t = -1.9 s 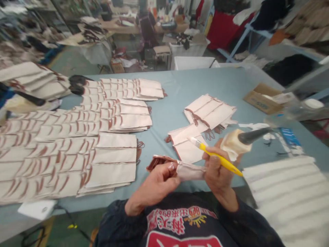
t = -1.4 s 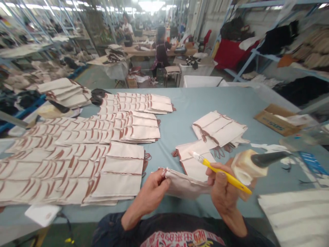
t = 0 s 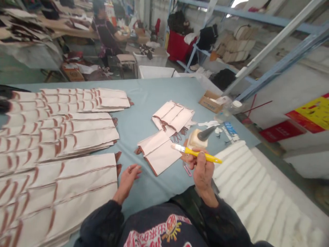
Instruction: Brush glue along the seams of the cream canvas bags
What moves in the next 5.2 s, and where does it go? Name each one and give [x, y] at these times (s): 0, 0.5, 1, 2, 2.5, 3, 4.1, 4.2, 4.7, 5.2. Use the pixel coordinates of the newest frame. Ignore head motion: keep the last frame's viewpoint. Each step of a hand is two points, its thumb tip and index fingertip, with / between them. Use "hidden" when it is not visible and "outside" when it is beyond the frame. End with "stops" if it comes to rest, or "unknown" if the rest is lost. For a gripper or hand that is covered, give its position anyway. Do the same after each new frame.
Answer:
yellow-handled glue brush: [196, 154] [220, 157] [199, 150] [175, 161] [179, 153] [185, 146] [182, 162] [186, 167] [180, 170] [185, 186]
cream canvas bag with brown trim: [160, 152] [159, 150] [159, 156] [160, 182] [162, 181] [162, 186] [166, 185] [165, 186] [161, 188] [155, 172]
left hand: [139, 164]/[138, 165] [146, 150]/[144, 150] unknown
right hand: [201, 151]/[191, 152] [224, 153]/[214, 154] [203, 147]/[194, 149] [173, 166]/[165, 159] [178, 152]/[173, 148] [192, 143]/[179, 143] [178, 161]/[170, 164] [179, 163]/[171, 165] [176, 168]/[170, 174] [180, 184]/[172, 189]

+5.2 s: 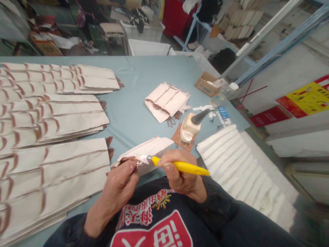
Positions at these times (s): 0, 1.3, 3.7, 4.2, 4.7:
yellow-handled glue brush: [172, 165] [164, 173] [200, 140] [198, 146] [158, 143]
cream canvas bag with brown trim: [143, 154] [136, 150] hidden [146, 159] [143, 161]
right hand: [166, 163]/[158, 169] [160, 167]/[154, 173] [204, 136]/[197, 139] [197, 148]/[194, 145] [158, 144]/[153, 142]

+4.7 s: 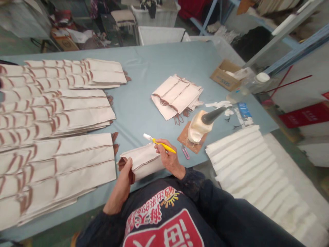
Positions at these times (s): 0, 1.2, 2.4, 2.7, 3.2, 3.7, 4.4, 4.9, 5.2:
yellow-handled glue brush: [160, 144] [173, 141] [187, 159] [166, 166] [170, 157] [177, 158] [160, 136] [165, 143] [178, 147]
cream canvas bag with brown trim: [143, 162] [144, 154] [133, 158] [132, 157] [133, 155] [138, 152] [144, 168] [148, 159] [155, 176]
right hand: [159, 145]/[155, 142] [175, 137]/[166, 142] [193, 147]/[179, 156] [169, 150]/[162, 163] [171, 146]/[165, 158] [183, 144]/[175, 154] [158, 136]/[151, 135] [163, 147]/[155, 140] [180, 146]/[170, 140]

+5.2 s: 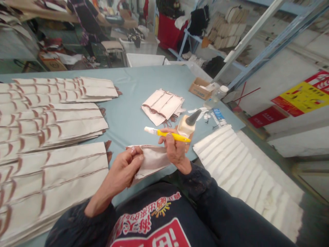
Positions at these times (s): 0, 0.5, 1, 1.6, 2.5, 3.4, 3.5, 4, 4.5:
yellow-handled glue brush: [167, 135] [172, 148] [176, 162] [194, 165] [177, 181] [156, 134] [146, 133] [165, 132] [177, 132]
cream canvas bag with brown trim: [151, 161] [153, 173] [153, 180] [136, 168] [138, 162] [139, 171] [143, 171] [150, 159] [152, 162]
left hand: [143, 154]/[140, 163] [141, 167]/[135, 175] [140, 173]/[135, 180] [140, 178]/[143, 188] [141, 180]/[145, 187] [138, 188]/[142, 203] [140, 190]/[146, 205] [138, 180]/[138, 169] [142, 161]/[133, 170]
right hand: [169, 134]/[161, 132] [176, 144]/[165, 152] [170, 159]/[161, 162] [199, 159]/[183, 164] [171, 177]/[165, 184] [153, 139]/[147, 133] [144, 138]/[139, 134] [163, 131]/[156, 127] [179, 130]/[167, 133]

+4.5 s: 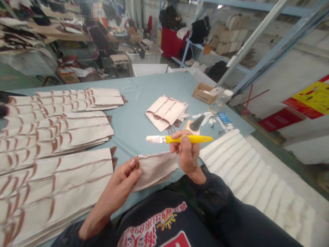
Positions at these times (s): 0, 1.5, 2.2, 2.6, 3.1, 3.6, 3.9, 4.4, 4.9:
yellow-handled glue brush: [179, 139] [172, 160] [175, 165] [166, 159] [163, 158] [162, 157] [161, 156] [162, 153] [161, 150]
cream canvas bag with brown trim: [155, 169] [152, 178] [146, 160] [146, 158] [145, 157] [144, 153] stops
left hand: [145, 168]/[137, 177] [146, 174]/[142, 184] [143, 176]/[148, 184] [143, 173]/[150, 180] [140, 172]/[145, 181] [137, 168]/[140, 176] [136, 166]/[140, 173] [137, 166]/[139, 174] [140, 165]/[143, 172]
right hand: [181, 137]/[170, 140] [168, 162]/[159, 163] [169, 162]/[164, 172] [157, 155]/[156, 166] [158, 151]/[153, 161] unknown

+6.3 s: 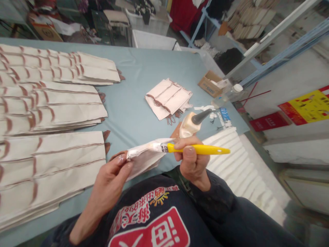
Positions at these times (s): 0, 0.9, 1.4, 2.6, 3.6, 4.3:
yellow-handled glue brush: [188, 148] [168, 138] [161, 135] [176, 131] [167, 142] [160, 140]
cream canvas bag with brown trim: [145, 158] [130, 158] [131, 157] [121, 165] [94, 155] [96, 153]
left hand: [133, 163]/[131, 170] [134, 168]/[143, 171] [131, 171]/[140, 174] [105, 167]/[109, 168] [64, 163]/[62, 162] [74, 158]/[71, 156]

